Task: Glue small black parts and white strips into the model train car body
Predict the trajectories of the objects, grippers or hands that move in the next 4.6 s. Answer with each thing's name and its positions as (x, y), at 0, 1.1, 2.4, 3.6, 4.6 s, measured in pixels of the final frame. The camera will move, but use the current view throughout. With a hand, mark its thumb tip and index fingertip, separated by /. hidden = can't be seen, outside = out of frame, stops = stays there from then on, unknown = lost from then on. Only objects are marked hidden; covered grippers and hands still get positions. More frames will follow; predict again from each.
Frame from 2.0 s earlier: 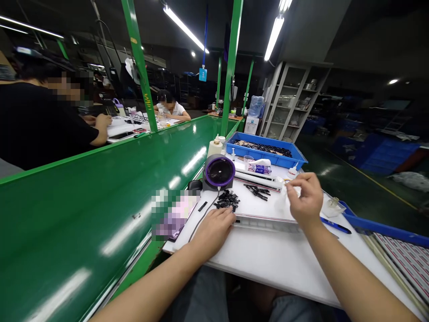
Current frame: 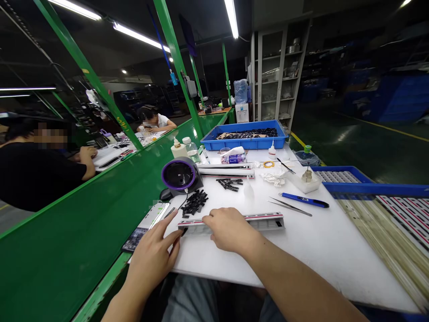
small translucent glue bottle: (249, 191) (249, 191) (242, 186) (195, 213) (195, 212)
left hand: (180, 239)/(184, 234) (187, 239)/(186, 232) (191, 233)/(189, 232) (196, 234)/(191, 231) (195, 233)/(192, 231)
right hand: (214, 235)/(210, 228) (216, 233)/(207, 228) (238, 187)/(236, 177) (175, 215)/(183, 223) (176, 212)/(184, 223)

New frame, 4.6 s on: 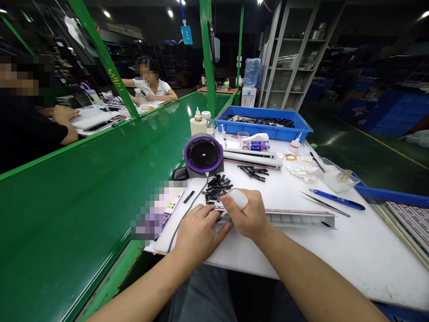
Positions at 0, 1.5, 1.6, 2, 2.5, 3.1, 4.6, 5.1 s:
white model train car body with red stripe: (275, 218) (272, 218) (272, 218) (273, 217) (273, 218) (263, 217) hidden (265, 215)
small translucent glue bottle: (237, 199) (237, 197) (237, 197) (238, 196) (238, 196) (308, 144) (288, 175) (288, 175)
thin needle applicator: hidden hidden hidden hidden hidden hidden (340, 160) (349, 160)
right hand: (222, 197)/(227, 211) (224, 195)/(239, 211) unknown

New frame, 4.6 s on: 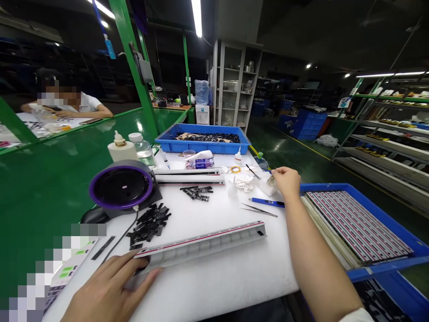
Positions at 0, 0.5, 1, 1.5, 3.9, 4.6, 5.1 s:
white model train car body with red stripe: hidden (204, 245) (193, 252) (206, 254) hidden (196, 250) (193, 245)
thin needle applicator: (267, 172) (272, 171) (226, 231) (140, 277) (274, 172) hidden hidden
right hand: (276, 170)/(276, 172) (280, 169)/(281, 171) (244, 222)/(249, 230) (144, 280)/(152, 281) (275, 174)/(279, 170) (231, 251)/(221, 231) (227, 241)/(218, 225)

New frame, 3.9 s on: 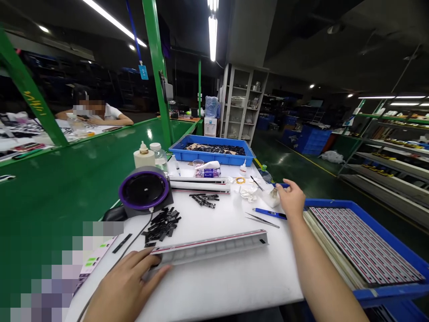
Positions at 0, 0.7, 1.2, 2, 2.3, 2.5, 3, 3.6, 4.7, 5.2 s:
white model train car body with red stripe: hidden (203, 252) (202, 246) (203, 248) (207, 246) (207, 245) (207, 245) (212, 244) (210, 244) (214, 244)
right hand: (278, 186)/(282, 182) (235, 255)/(226, 236) (232, 245)/(224, 230) (234, 237)/(228, 227) (264, 192)/(253, 200) (260, 194)/(251, 203) (260, 194)/(251, 204) (254, 198)/(247, 208) (257, 195)/(249, 204) (260, 197)/(250, 205)

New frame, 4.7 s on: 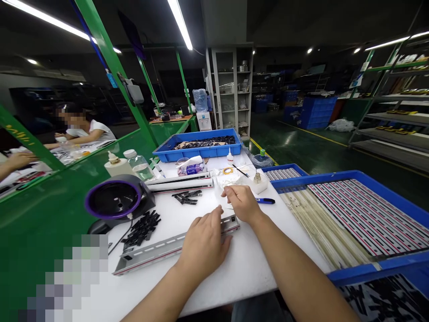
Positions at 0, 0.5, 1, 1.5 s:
white model train car body with red stripe: (178, 246) (186, 244) (191, 242) (191, 259)
left hand: (222, 235)/(223, 214) (175, 259)/(192, 232) (181, 259)/(192, 232) (186, 275)/(192, 253)

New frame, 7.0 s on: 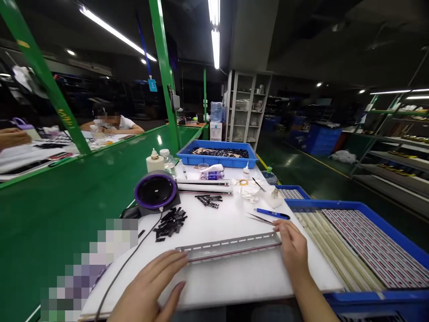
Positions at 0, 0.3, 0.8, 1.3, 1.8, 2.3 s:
white model train car body with red stripe: (229, 248) (227, 245) (218, 247) (212, 248) (207, 248) (198, 237)
left hand: (183, 281)/(192, 252) (190, 251)/(196, 234) (172, 271)/(182, 248) (177, 248)/(179, 242) (247, 254)/(248, 242) (236, 247)/(236, 239)
right hand: (279, 227)/(273, 232) (287, 220)/(277, 225) (264, 235)/(261, 237) (266, 231)/(262, 237) (271, 224)/(266, 231) (241, 197)/(242, 185)

